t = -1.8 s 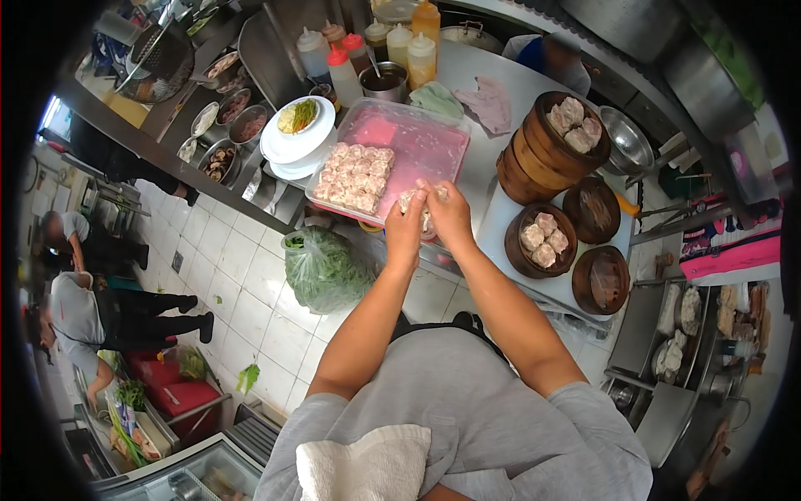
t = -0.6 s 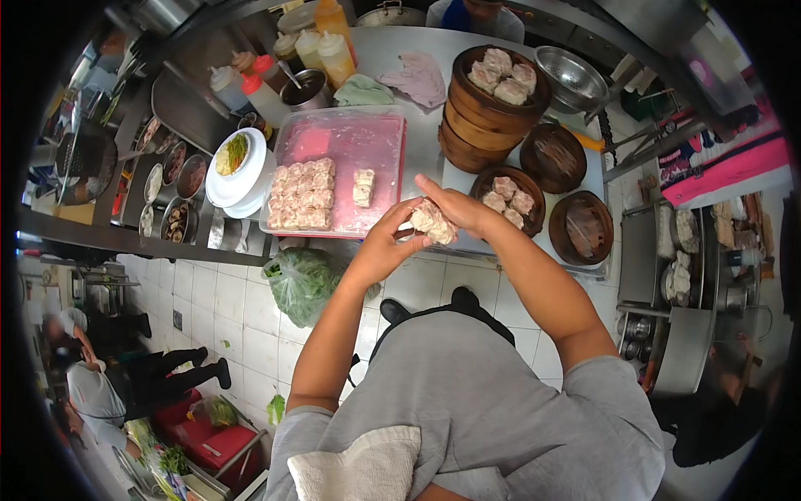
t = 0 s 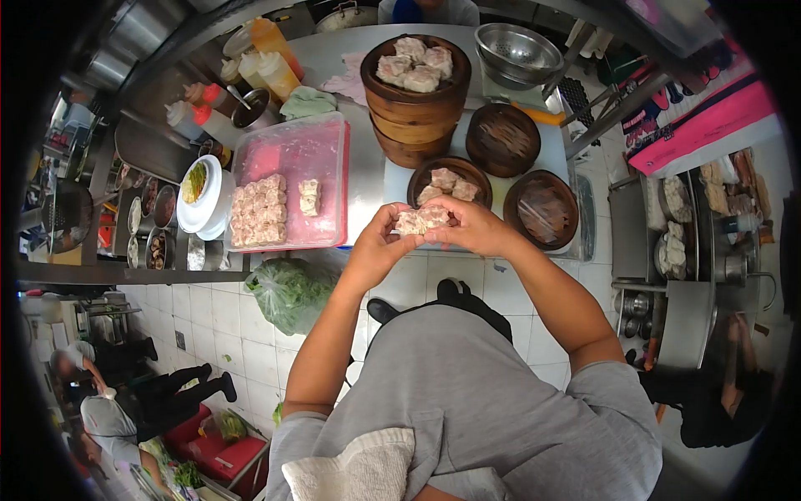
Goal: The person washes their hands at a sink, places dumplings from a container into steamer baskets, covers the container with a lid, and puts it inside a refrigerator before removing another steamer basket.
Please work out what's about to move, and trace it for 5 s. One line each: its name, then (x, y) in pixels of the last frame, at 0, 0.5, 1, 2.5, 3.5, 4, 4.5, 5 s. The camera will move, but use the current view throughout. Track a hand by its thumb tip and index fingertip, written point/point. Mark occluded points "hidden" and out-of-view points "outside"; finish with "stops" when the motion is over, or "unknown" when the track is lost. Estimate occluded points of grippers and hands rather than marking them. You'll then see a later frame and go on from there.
pork dumpling: (409, 223) (448, 239) (495, 197) (543, 192) stops
pork dumpling: (434, 218) (481, 237) (600, 189) (559, 205) stops
pork dumpling: (309, 205) (309, 205) (309, 205) (308, 200) (380, 248) (422, 246) (511, 210) (538, 210)
pork dumpling: (309, 189) (309, 189) (309, 189) (307, 188) (405, 245) (450, 246) (567, 227) (552, 222)
left hand: (420, 234)/(410, 207) (455, 242)/(461, 220) (508, 212)/(508, 182) (318, 202)/(296, 194) (383, 263)/(379, 233) (431, 258)/(424, 235) (510, 220)/(516, 196) (533, 218)/(542, 198)
right hand: (428, 232)/(421, 213) (486, 241)/(468, 229) (602, 196)/(603, 177) (321, 202)/(305, 181) (397, 263)/(392, 233) (447, 258)/(450, 229) (565, 231)/(577, 216) (547, 233)/(564, 217)

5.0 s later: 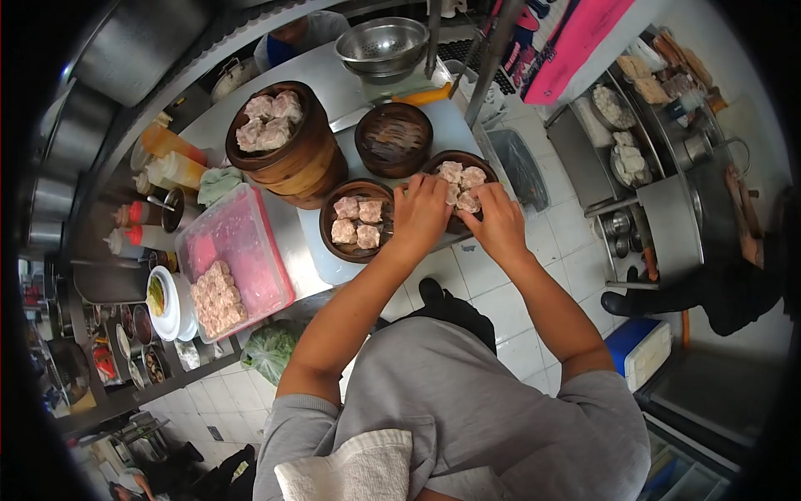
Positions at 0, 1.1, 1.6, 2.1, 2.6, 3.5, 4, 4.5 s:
clear plastic container: (233, 261) (237, 262) (251, 252) stops
large clump of dumplings: (218, 297) (218, 297) (217, 299) (213, 302) (213, 302) (222, 301) (226, 301) (242, 297)
left hand: (446, 205)/(445, 183) (210, 350)/(196, 348) (225, 339)/(198, 334) (221, 337)/(190, 334) (219, 337)/(189, 331) (198, 315)/(206, 298) (201, 317)/(211, 297) (211, 315)/(220, 296)
right hand: (466, 213)/(476, 191) (216, 295)/(210, 277) (205, 271)/(220, 253) (188, 271)/(210, 273) (204, 302)/(209, 283) (203, 293)/(203, 281) (203, 291)/(202, 283) unknown

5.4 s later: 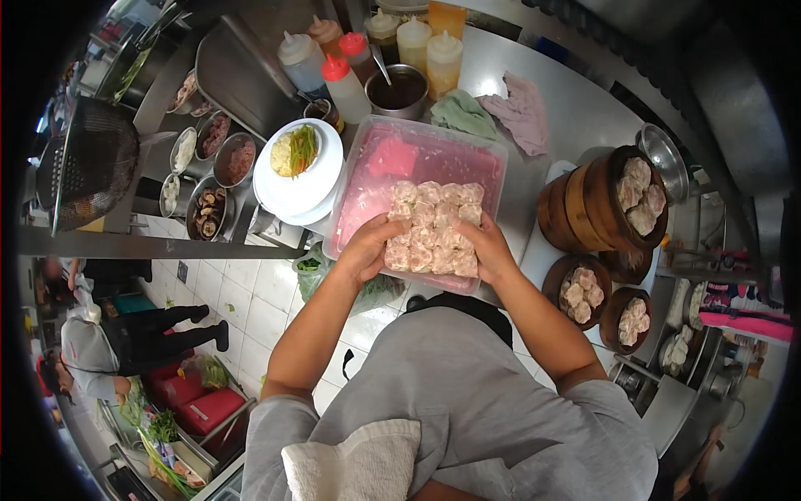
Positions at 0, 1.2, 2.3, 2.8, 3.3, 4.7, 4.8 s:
pork dumpling: hidden hidden (393, 253) (439, 247) hidden (436, 258) (436, 258)
pork dumpling: hidden hidden (397, 240) (443, 226) hidden (454, 252) (454, 252)
large clump of dumplings: (433, 228) (385, 217) stops
small clump of dumplings: hidden (449, 230) (484, 250) (488, 222) (468, 225) (492, 211) (475, 206)
left hand: (407, 220)/(413, 212) (406, 254)/(402, 226) (410, 268)/(414, 241) (448, 237)/(440, 221) (424, 215)/(441, 207) (406, 224)/(402, 214) (396, 223)/(393, 213)
right hand: (456, 215)/(455, 206) (471, 224)/(453, 209) (490, 256)/(469, 230) (508, 218)/(496, 203) (480, 219)/(467, 205) (499, 209)/(491, 192) (481, 201)/(482, 184)

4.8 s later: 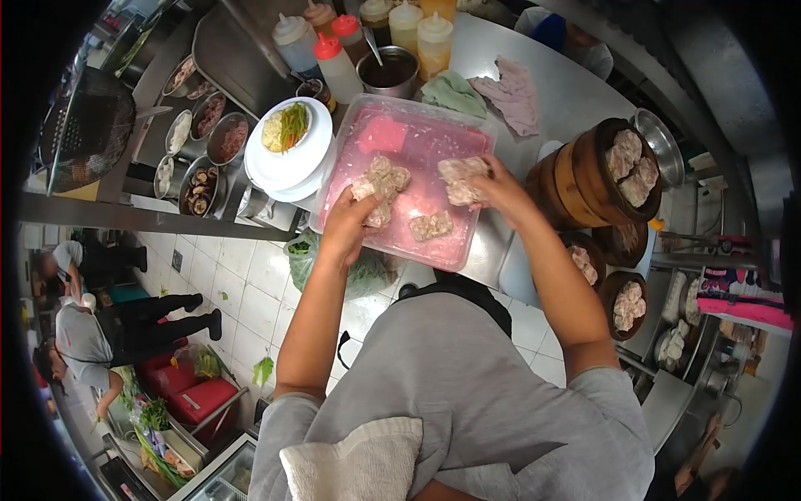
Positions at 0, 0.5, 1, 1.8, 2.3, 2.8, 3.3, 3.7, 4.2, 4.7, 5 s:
pork dumpling: (365, 190) (375, 224) (479, 268) (563, 299) (644, 245) (633, 231) (624, 219) stops
pork dumpling: hidden (379, 216) (503, 276) (628, 295) (659, 255) (639, 235) (633, 232) stops
pork dumpling: (422, 229) (420, 229) (429, 216) (429, 216) (429, 216) (429, 216) (429, 216) (429, 216) (445, 227) (442, 268) (451, 285)
pork dumpling: (441, 223) (433, 225) (442, 203) (442, 203) (442, 203) (442, 203) (442, 203) (442, 203) (447, 216) (457, 256) (468, 274)
small clump of dumplings: (463, 180) (434, 173) stops
left hand: (381, 191)/(379, 183) (388, 231)/(372, 209) (483, 290)/(490, 255) (579, 297)/(581, 285) (645, 257)/(659, 237) (633, 222)/(639, 214) (609, 277)/(623, 260) (438, 243)/(429, 220) (433, 243)/(426, 216) (441, 284)/(432, 250) (452, 298)/(440, 271)
right hand: (468, 172)/(470, 158) (442, 231)/(437, 213) (497, 294)/(505, 264) (640, 304)/(633, 282) (661, 265)/(667, 248) (642, 245)/(654, 229) (648, 274)/(657, 253) (488, 243)/(481, 217) (448, 232)/(431, 208) (455, 276)/(440, 248) (467, 297)/(454, 270)

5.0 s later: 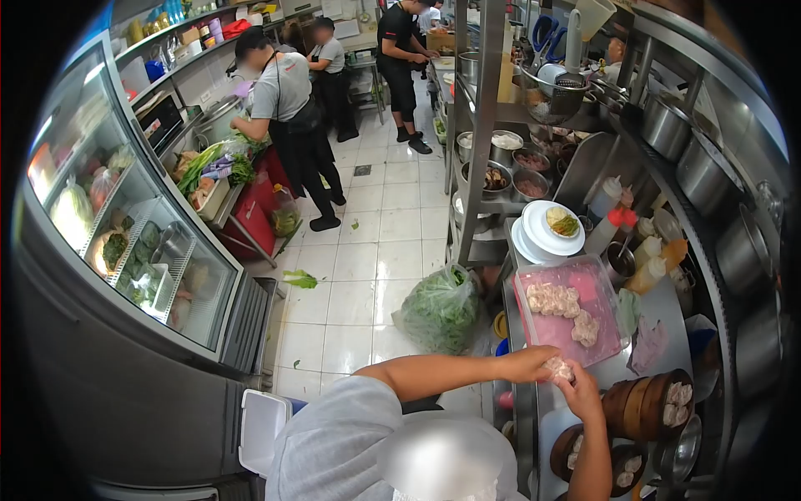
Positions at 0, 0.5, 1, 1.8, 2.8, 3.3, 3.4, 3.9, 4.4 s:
clear plastic container: (569, 313) (569, 313) (569, 313) (569, 313) (569, 313) (569, 313) (569, 313) (571, 319) (567, 331)
pink plastic lid: (567, 316) (567, 316) (567, 316) (567, 316) (567, 316) (567, 316) (567, 316) (570, 322) (550, 327)
pork dumpling: (554, 367) (557, 398) (580, 439) hidden (620, 470) (620, 470) (620, 470) hidden hidden
pork dumpling: (564, 373) (566, 407) (615, 479) (625, 477) (627, 476) (627, 476) (627, 476) hidden hidden
large clump of dumplings: (552, 301) (552, 301) (552, 301) (552, 301) (552, 301) (552, 301) (552, 301) (555, 305) (550, 319)
left hand: (547, 373)/(559, 355) (556, 405)/(570, 384) (586, 444)/(593, 435) (628, 463)/(638, 458) (534, 380)/(545, 372) (502, 284)/(507, 278) (509, 280)/(514, 271) (526, 276)/(524, 272) (504, 279)/(508, 284)
right hand: (557, 378)/(566, 361) (564, 414)/(578, 398) (618, 485)/(625, 470) (620, 479)/(636, 478) (564, 415)/(574, 408) (583, 330)/(596, 323) (577, 332)/(591, 324) (584, 367)/(595, 370) (565, 388)/(569, 387)

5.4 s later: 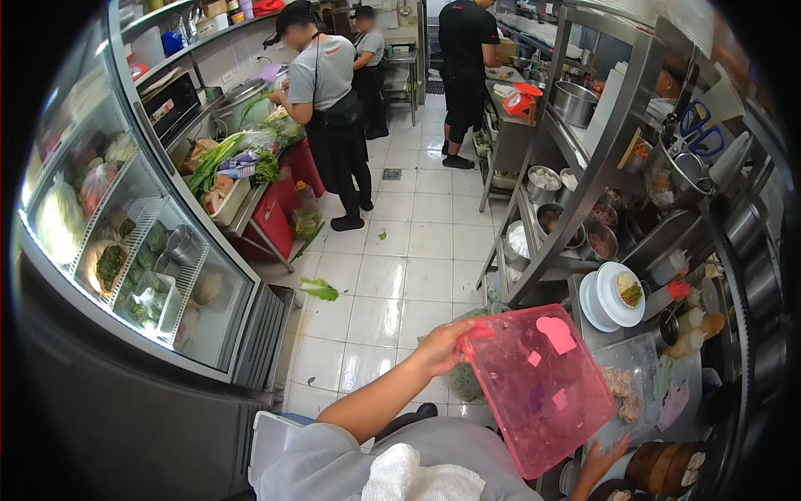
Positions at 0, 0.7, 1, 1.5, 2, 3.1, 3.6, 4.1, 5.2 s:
pink plastic lid: (539, 386) (631, 370) (618, 398) (621, 403) (624, 403) (617, 395) stops
left hand: (473, 318)/(487, 322) (556, 355)/(557, 341) (574, 365)/(577, 363) (596, 359)/(598, 351) (607, 353)/(609, 347) (598, 348)/(599, 344) (601, 345)/(601, 343) (597, 346)/(597, 340) (597, 348)/(589, 349)
right hand: (600, 438)/(628, 430) (626, 445)/(625, 438) (619, 457)/(615, 453) (622, 453)/(622, 450) (618, 453)/(624, 453) (610, 448)/(619, 444) (618, 443)/(624, 438) stops

